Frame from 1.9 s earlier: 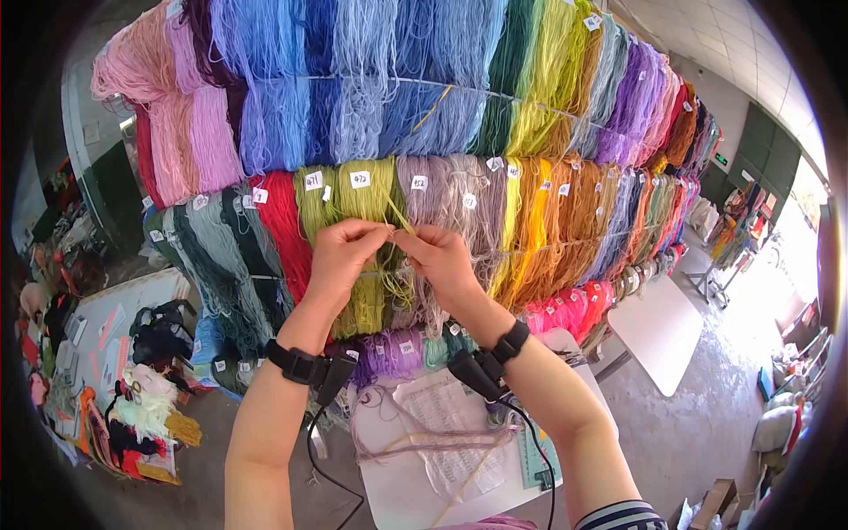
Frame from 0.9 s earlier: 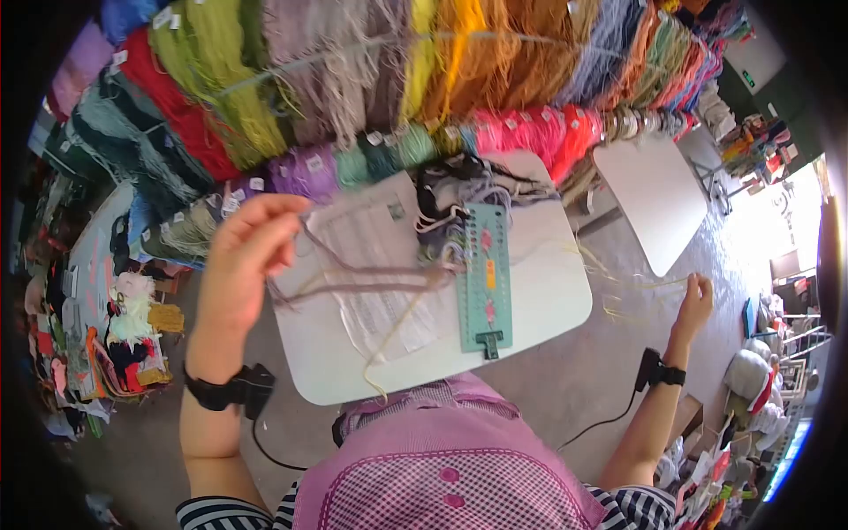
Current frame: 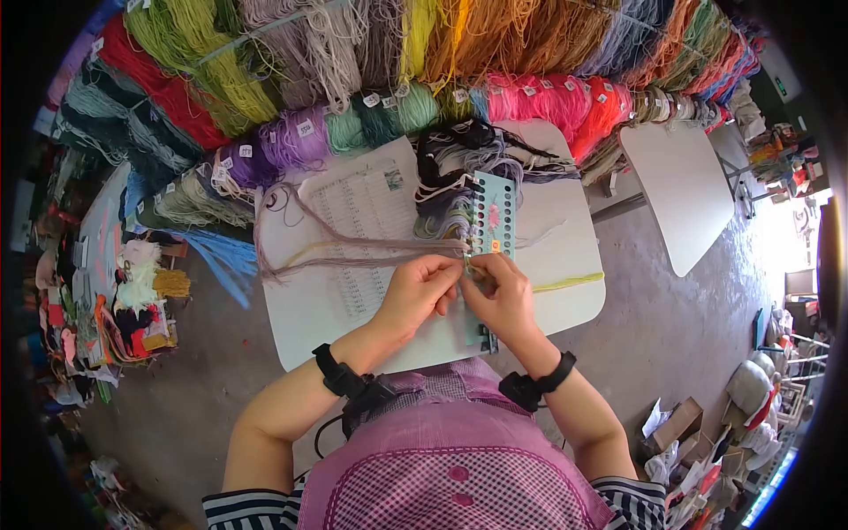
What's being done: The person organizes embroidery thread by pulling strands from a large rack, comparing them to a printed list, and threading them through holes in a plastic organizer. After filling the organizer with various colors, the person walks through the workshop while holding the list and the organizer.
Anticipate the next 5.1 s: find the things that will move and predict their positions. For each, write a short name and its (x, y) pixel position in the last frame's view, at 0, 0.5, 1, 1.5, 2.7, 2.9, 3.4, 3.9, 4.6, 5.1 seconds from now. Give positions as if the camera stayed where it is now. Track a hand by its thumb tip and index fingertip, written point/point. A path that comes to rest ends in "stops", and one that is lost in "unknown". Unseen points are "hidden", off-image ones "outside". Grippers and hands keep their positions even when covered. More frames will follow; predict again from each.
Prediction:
teal plastic thread organizer: (489, 245) (489, 245) (481, 264) (475, 266) (484, 270) (484, 270) (484, 270) (484, 270) (495, 252) (494, 252)
yellow-green thread strands: (537, 286) (503, 276) (411, 253) (347, 249) stops
yellow-green thread strands: hidden hidden hidden hidden (115, 19) (118, 15) (491, 57) (628, 337) (495, 288) (489, 285)
left hand: (458, 271)/(462, 267) (424, 260)/(435, 261) (348, 233)/(349, 244) (156, 53)/(153, 36) (189, 4)/outside (190, 1)/outside (235, 36)/(239, 25) (459, 276)/(466, 266) (474, 278)/(480, 273) (454, 273)/(462, 271)
right hand: (470, 277)/(477, 263) (466, 282)/(478, 263) (469, 271)/(483, 266) (450, 259)/(458, 246) (214, 8)/(211, 18) (215, 5)/(211, 13) (631, 212)/(627, 218) (581, 287)/(584, 286) (483, 288)/(491, 274) (485, 288)/(495, 273)

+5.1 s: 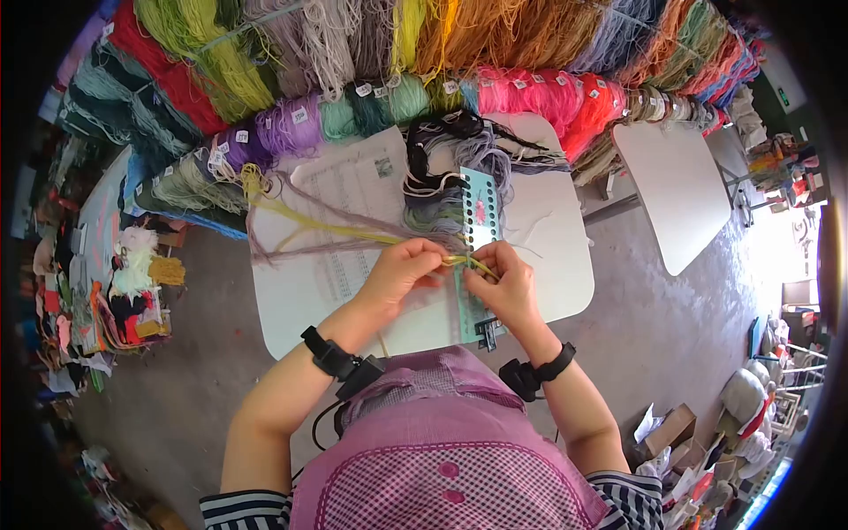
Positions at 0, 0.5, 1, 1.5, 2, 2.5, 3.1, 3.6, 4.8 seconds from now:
teal plastic thread organizer: (478, 238) (480, 241) (479, 252) (486, 250) (449, 248) (425, 235) (402, 215) (407, 234) (434, 218)
black binder clip: (486, 333) (486, 333) (486, 333) (486, 333) (482, 337) (471, 320) (475, 297) (489, 157) (430, 125)
yellow-green thread strands: (466, 262) (479, 261) (372, 233) (246, 254) (246, 254) (246, 254) (246, 254) (246, 254) hidden
left hand: (437, 257)/(445, 256) (465, 269)/(487, 253) (275, 208)/(285, 214) (283, 236)/(291, 231) (387, 228)/(395, 208) (358, 204)/(367, 200) (341, 173)/(349, 175) (372, 189)/(375, 200) (314, 194)/(322, 181)
right hand: (468, 274)/(479, 260) (473, 262)/(491, 243) (481, 250)/(486, 255) (487, 268)/(518, 232) (462, 281)/(462, 254) (454, 299)/(450, 285) (467, 318)/(464, 308) (502, 170)/(496, 132) (446, 244)/(447, 227)

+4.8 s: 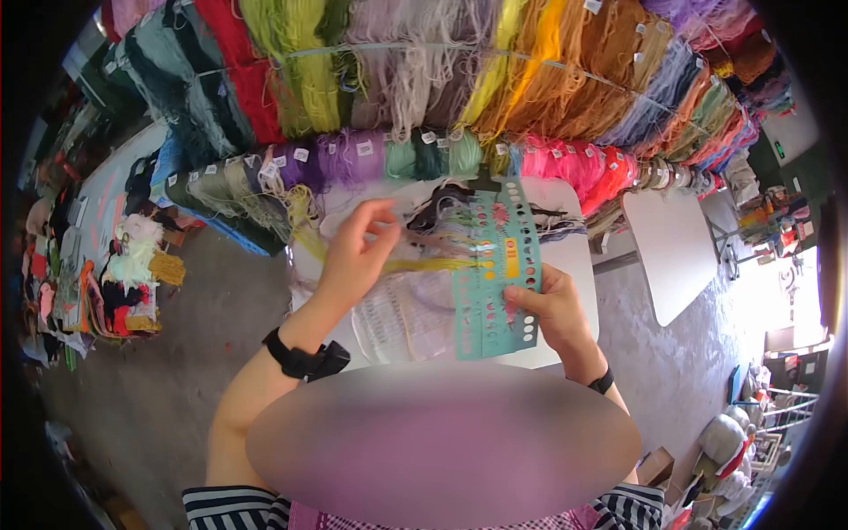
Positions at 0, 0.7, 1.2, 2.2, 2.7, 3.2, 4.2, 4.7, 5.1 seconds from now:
teal plastic thread organizer: (497, 269) (779, 241) (566, 256) hidden hidden hidden hidden hidden hidden
left hand: (399, 233)/(402, 221) (353, 347)/(360, 319) (349, 343)/(352, 292) (165, 60)/(164, 50) (138, 62)/(133, 58) (132, 82)/(121, 82) (120, 125)/(124, 117) (112, 98)/(122, 91) (120, 99)/(129, 93)

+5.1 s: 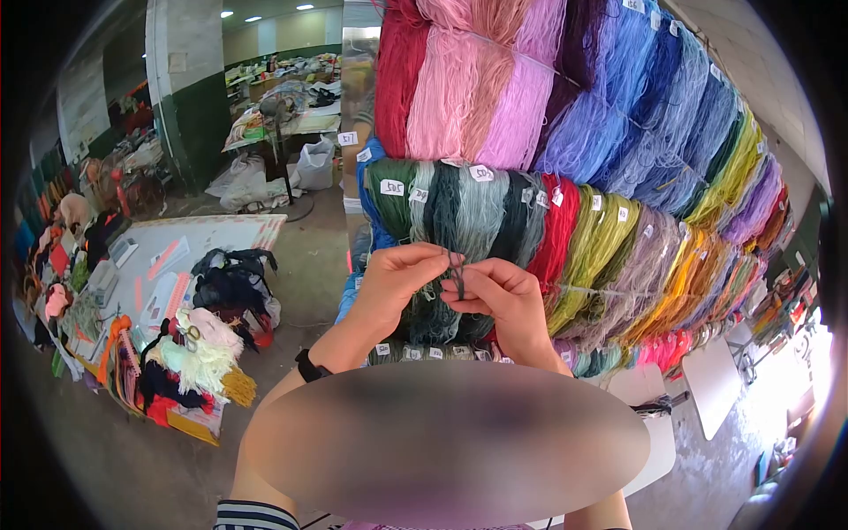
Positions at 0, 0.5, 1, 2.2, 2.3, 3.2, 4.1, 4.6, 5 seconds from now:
dark green thread strands: (458, 274) (470, 255) (502, 269) (552, 308) (569, 332) (599, 452) (590, 465) (586, 469) (559, 447)
left hand: (443, 261)/(452, 259) (451, 269)/(453, 266) (451, 221)/(444, 217) (468, 290)/(471, 284) (463, 293)/(465, 286) (583, 456)/(582, 456) (586, 463)/(585, 465) (585, 474)/(592, 472) (560, 438)/(552, 444)
right hand: (472, 270)/(460, 272) (482, 282)/(478, 289) (535, 328)/(529, 332) (584, 354)/(578, 359) (606, 382)/(604, 385) (612, 456)/(613, 455) (590, 473)/(594, 464) (581, 472)/(591, 459) (593, 462)/(589, 467)

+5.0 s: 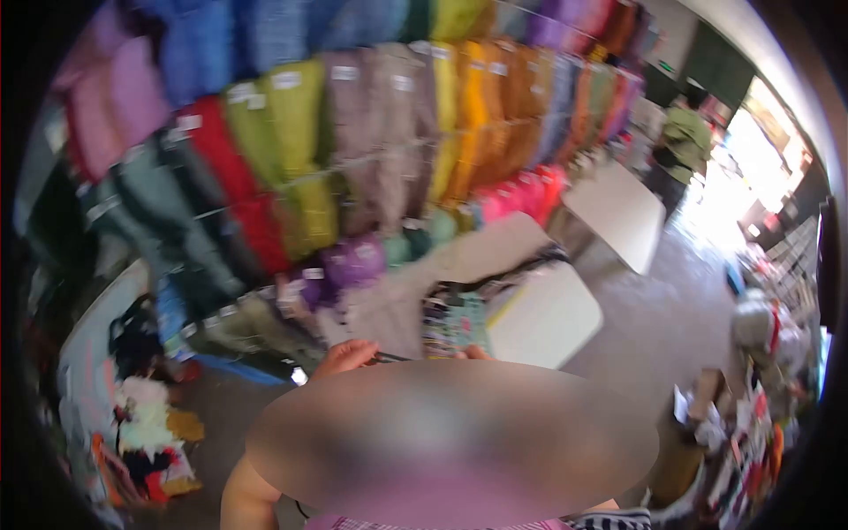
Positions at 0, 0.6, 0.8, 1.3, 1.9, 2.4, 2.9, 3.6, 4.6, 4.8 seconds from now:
teal plastic thread organizer: (464, 329) hidden hidden hidden hidden hidden hidden (471, 352) stops
dark green thread strands: hidden hidden (145, 211) (149, 262) (162, 264) (168, 244) (179, 257) (364, 253) (484, 394) (511, 396)
left hand: (372, 349)/(370, 359) (133, 241)/(119, 239) (133, 217)/(128, 224) (155, 309)/(151, 311) (131, 268)/(143, 257) (140, 234)/(132, 234) (170, 307)/(165, 308) (162, 229)/(168, 225) (463, 394)/(470, 387) (453, 376)/(456, 370)
right hand: (455, 358)/(463, 363) (415, 364)/(422, 353) (363, 363)/(367, 356) (209, 313)/(212, 305) (149, 268)/(150, 271) (157, 264)/(162, 265) (168, 256)/(168, 259) (504, 326)/(505, 334) (507, 393)/(510, 391) (512, 367)/(514, 366)

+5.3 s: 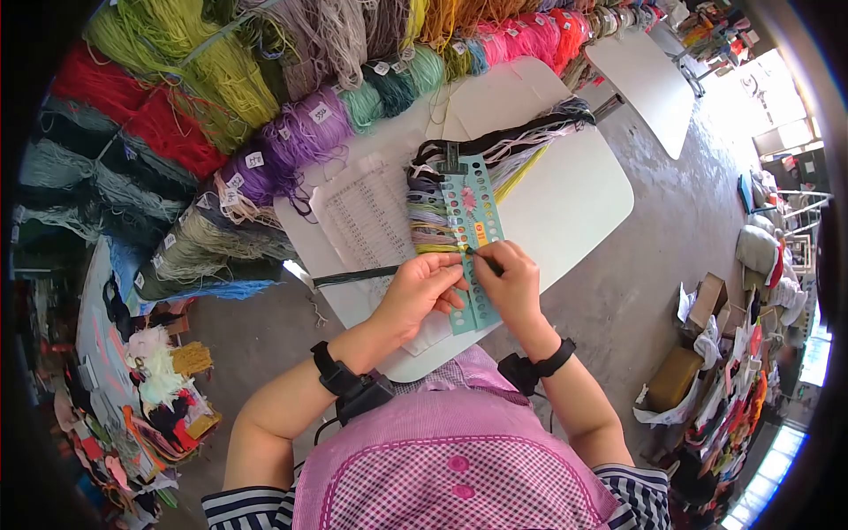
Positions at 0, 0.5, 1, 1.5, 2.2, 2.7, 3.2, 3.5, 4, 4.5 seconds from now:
teal plastic thread organizer: (473, 240) (472, 243) (469, 243) (464, 247) (468, 253) (571, 210) (670, 94) (451, 225) (414, 260) (300, 282)
black binder clip: (452, 162) (452, 162) (452, 162) (452, 162) (451, 167) (437, 154) (419, 139) (407, 128) (377, 179) (269, 229)
dark green thread strands: (358, 276) (358, 276) (358, 276) (358, 276) (358, 276) (397, 249) (440, 222) (337, 280) hidden hidden
dark green thread strands: (490, 264) (483, 266) (473, 272) (337, 242) (329, 235) (345, 184) hidden hidden hidden hidden
left hand: (457, 268)/(463, 260) (461, 262)/(463, 267) (470, 281)/(476, 279) (193, 208)/(196, 231) (365, 291)/(342, 252) (367, 297)/(351, 264) (358, 292)/(341, 262) (332, 285)/(318, 266) (172, 289)/(168, 289) (167, 294)/(166, 295)
right hand: (481, 263)/(484, 255) (471, 279)/(478, 261) (473, 253)/(488, 240) (470, 262)/(480, 256) (474, 274)/(510, 228) (602, 180)/(607, 162) (708, 123)/(715, 95) (480, 228)/(474, 182) (450, 269)/(428, 229) (264, 318)/(257, 304)

